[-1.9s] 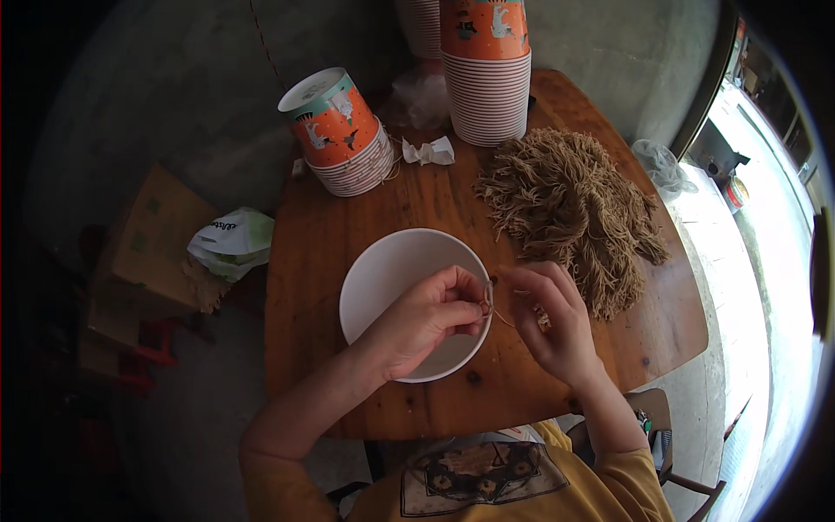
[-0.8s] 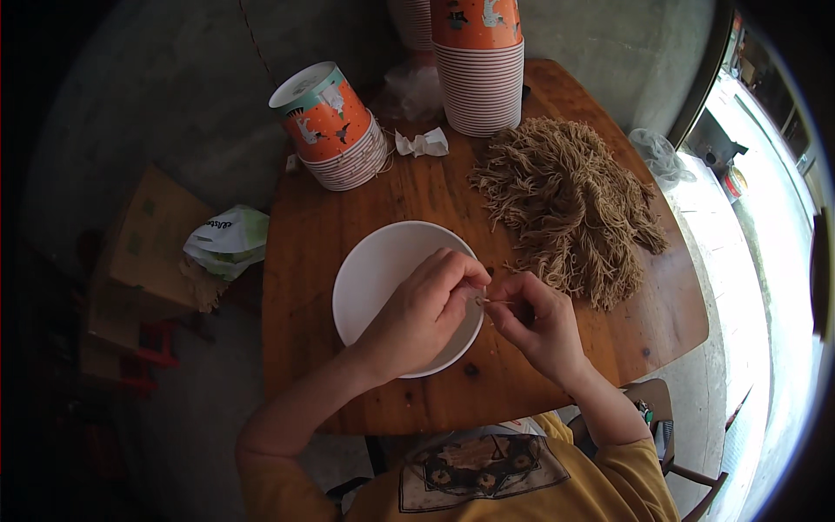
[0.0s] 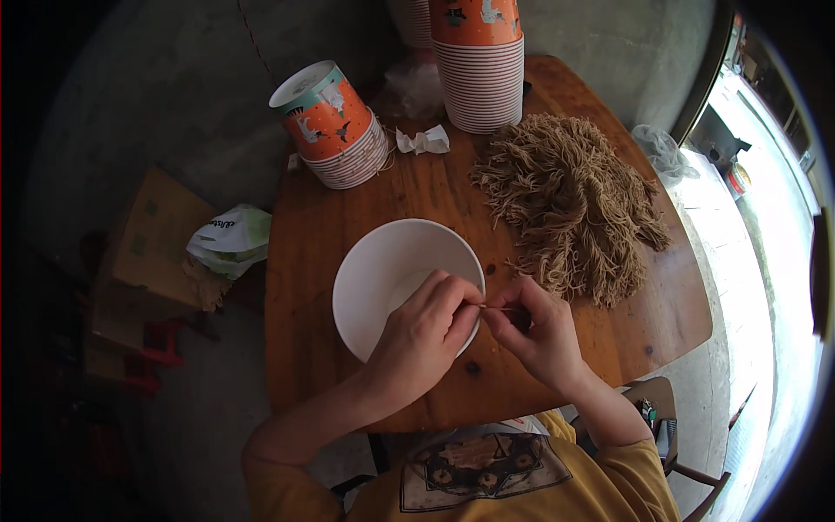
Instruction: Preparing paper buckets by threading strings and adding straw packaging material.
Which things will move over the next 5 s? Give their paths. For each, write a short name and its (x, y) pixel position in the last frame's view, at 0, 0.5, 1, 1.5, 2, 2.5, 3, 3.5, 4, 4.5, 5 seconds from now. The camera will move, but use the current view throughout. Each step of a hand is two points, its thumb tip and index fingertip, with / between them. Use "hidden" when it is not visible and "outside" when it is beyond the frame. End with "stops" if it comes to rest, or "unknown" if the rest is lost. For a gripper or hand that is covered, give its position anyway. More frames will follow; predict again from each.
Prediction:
left hand: (470, 312)/(472, 297) (469, 310)/(468, 298) (471, 297)/(471, 277) (473, 294)/(467, 280) (473, 296)/(469, 282) (467, 303)/(477, 293) (463, 303)/(465, 292) (465, 300)/(465, 300) (465, 305)/(461, 299) (463, 312)/(459, 304) (464, 314)/(456, 306)
right hand: (489, 315)/(499, 307) (484, 317)/(493, 309) (486, 303)/(490, 291) (489, 302)/(484, 300) (490, 298)/(484, 297) (492, 302)/(483, 301) (486, 305)/(478, 303) (490, 303)/(478, 300) (490, 301)/(478, 301) (479, 317)/(486, 302) (486, 318)/(493, 304)

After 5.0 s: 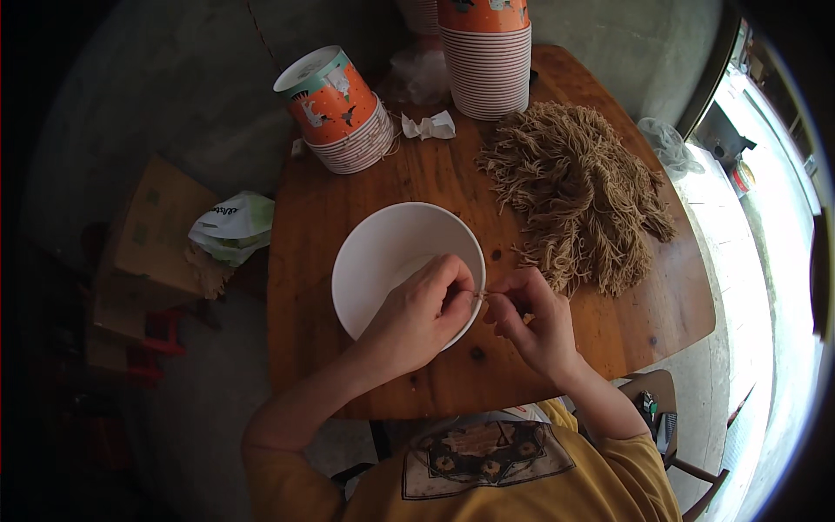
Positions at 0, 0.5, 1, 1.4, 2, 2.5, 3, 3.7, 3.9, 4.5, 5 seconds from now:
orange paper bucket with white interior: (407, 278) (406, 280) (407, 279) (408, 278) (408, 278) (407, 278) (408, 278) (410, 264) (435, 256) (418, 254) (413, 257)
piece of twine string: (481, 295) (482, 298) (476, 298) (480, 297) (484, 296) (491, 299) (484, 298) (510, 279) (490, 290) (425, 309) (446, 304)
left hand: (470, 298)/(462, 290) (463, 296)/(465, 292) (462, 295)/(462, 291) (473, 303)/(467, 292) (474, 296)/(463, 292) (467, 295)/(458, 294) (471, 292)/(461, 291) (453, 336)/(461, 310) (415, 335)/(430, 321) (435, 316)/(426, 307) (438, 325)/(433, 320)
right hand: (491, 303)/(498, 290) (490, 309)/(498, 290) (486, 304)/(494, 293) (487, 310)/(490, 284) (502, 305)/(504, 294) (517, 296)/(512, 293) (498, 303)/(496, 298) (525, 288)/(522, 256) (505, 273)/(500, 245) (419, 294)/(401, 270) (429, 295)/(414, 273)

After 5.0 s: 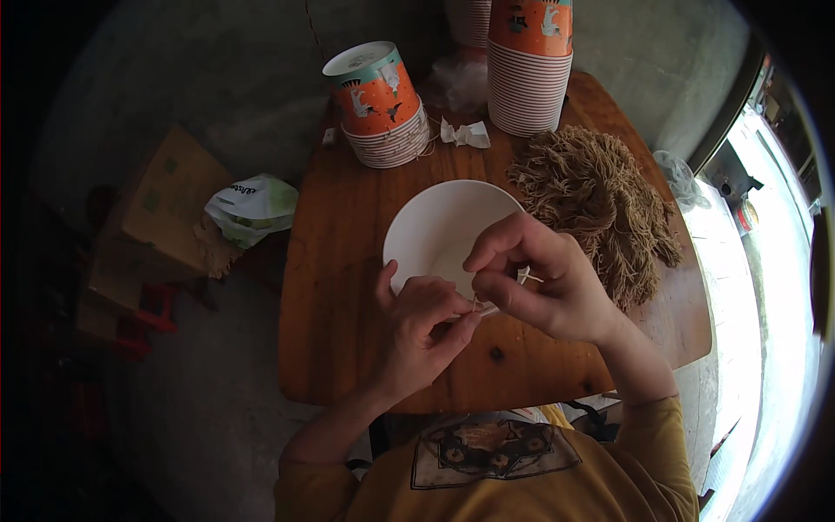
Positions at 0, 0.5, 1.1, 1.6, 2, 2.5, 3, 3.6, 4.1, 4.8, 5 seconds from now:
orange paper bucket with white interior: (455, 252) (462, 247) (421, 244) (428, 246) (428, 250) (428, 250) (420, 261) (441, 241) (442, 242) (457, 241) (460, 241)
piece of twine string: (489, 298) (514, 245) (502, 191) (497, 204) (479, 211) (467, 228) (456, 271) (489, 217) (501, 214) (486, 252) (494, 247)
left hand: (471, 319)/(469, 314) (417, 305)/(420, 300) (451, 302)/(454, 276) (382, 269)/(406, 231) (371, 252)/(399, 208) (390, 234)/(402, 207) (386, 248)/(399, 227) (445, 282)/(456, 260) (463, 282)/(473, 264) (477, 282)/(483, 263) (480, 279)/(486, 247)
right hand: (484, 285)/(476, 262) (572, 196)/(550, 193) (625, 182)/(599, 159) (572, 222)/(564, 213) (530, 243)/(519, 242) (498, 275)/(485, 273) (469, 321)/(460, 313) (474, 305)/(466, 299) (494, 306)/(490, 294) (510, 318)/(507, 315) (516, 292)/(510, 289)

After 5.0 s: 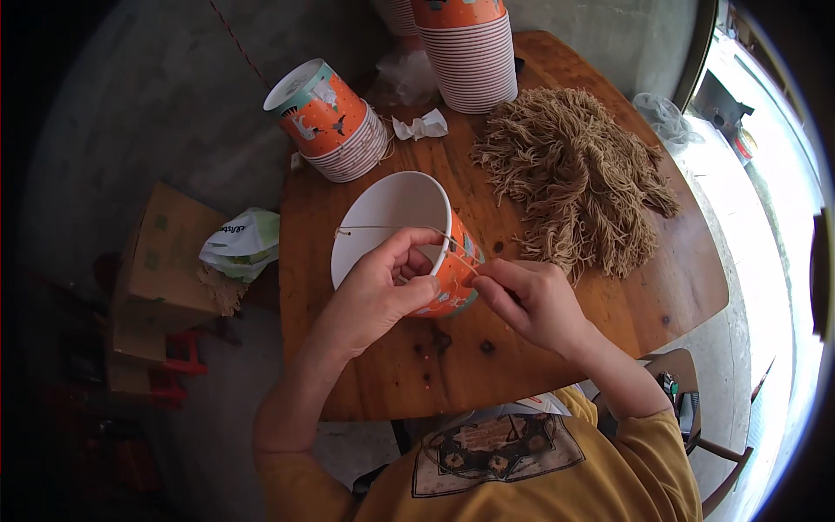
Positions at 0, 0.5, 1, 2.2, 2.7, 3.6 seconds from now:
orange paper bucket with white interior: (411, 245) (411, 247) (411, 247) (419, 255) (420, 256) (430, 251)
piece of twine string: (450, 243) (447, 235) (448, 235) (443, 244) (418, 243) (490, 231)
left hand: (437, 281)/(443, 244) (432, 283)/(441, 241) (440, 284)/(445, 241) (464, 289)/(473, 271) (466, 279)/(466, 275) (476, 243)/(486, 239)
right hand: (482, 285)/(478, 282) (484, 288)/(485, 284) (487, 283)/(489, 280) (490, 293)/(490, 287) (498, 291)/(490, 279) (513, 233)/(498, 214)

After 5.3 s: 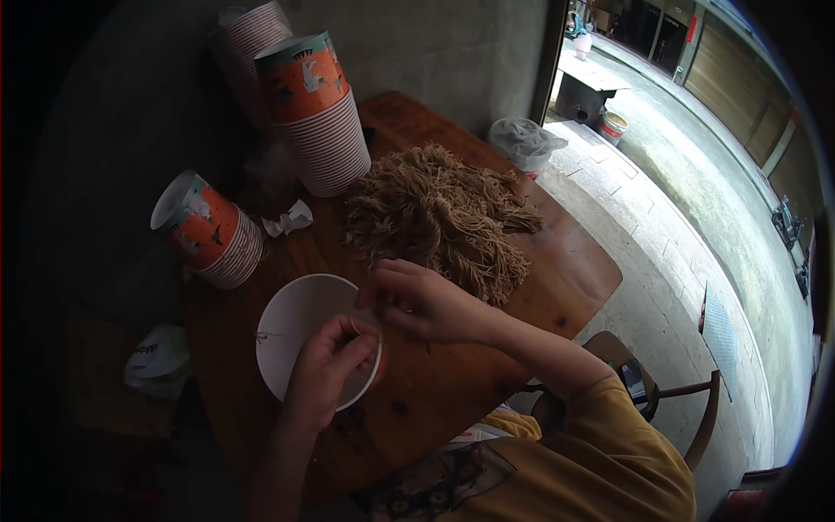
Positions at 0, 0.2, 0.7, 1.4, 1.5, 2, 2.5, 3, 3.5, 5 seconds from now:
piece of twine string: (359, 325) (369, 312) (365, 305) (354, 313) (349, 315) (364, 315) (373, 318) (288, 327) (396, 333) (304, 317)
left hand: (369, 334)/(372, 331) (378, 326)/(385, 323) (371, 321)/(379, 317) (364, 327)/(363, 321) (361, 328)/(359, 323) (374, 325)/(376, 318) (383, 332)/(386, 318) (386, 330)/(374, 308) (388, 336)/(366, 305) (370, 335)/(358, 315)
right hand: (389, 298)/(360, 283) (404, 323)/(379, 310) (406, 308)/(392, 299) (392, 321)/(392, 315) (395, 327)/(396, 318) (403, 354)/(398, 341) (402, 358)/(387, 345) (398, 315)/(361, 308) (418, 330)/(410, 324) (392, 335)/(393, 326)

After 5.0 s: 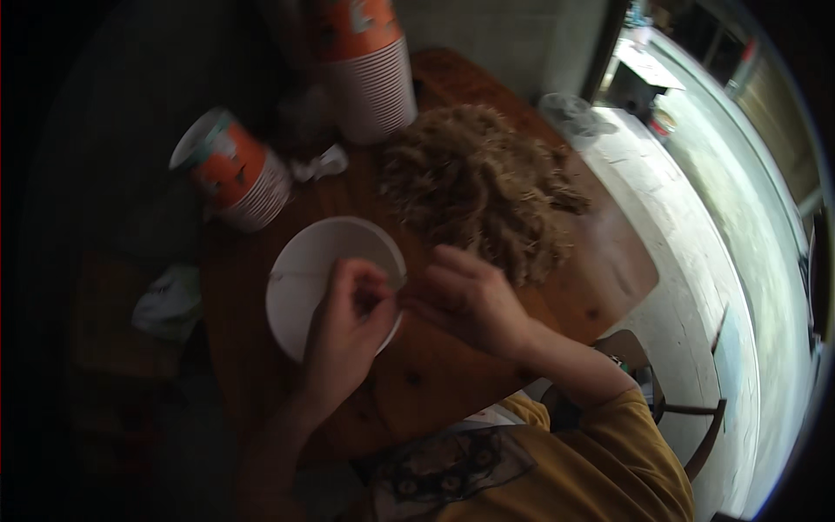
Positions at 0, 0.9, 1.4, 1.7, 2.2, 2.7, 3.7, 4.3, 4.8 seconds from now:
orange paper bucket with white interior: (337, 290) (337, 291) (338, 291) (336, 291) (333, 298) (333, 303) (324, 305) (326, 302) (331, 301)
piece of twine string: (320, 275) (398, 292) (399, 278) (397, 277) (406, 297) (404, 313) (391, 310) (399, 317) (377, 288)
left hand: (391, 302)/(380, 279) (385, 306)/(384, 284) (398, 308)/(393, 302) (397, 308)/(390, 303) (398, 306)/(392, 280) (392, 318)/(386, 307) (387, 327)/(383, 321) (396, 332)/(387, 312) (388, 323)/(393, 316)
right hand: (415, 304)/(417, 294) (419, 300)/(424, 289) (421, 306)/(423, 295) (419, 310)/(422, 298) (415, 307)/(420, 297) (417, 316)/(415, 313) (413, 319)/(406, 320) (418, 318)/(411, 311) (415, 319)/(411, 297)

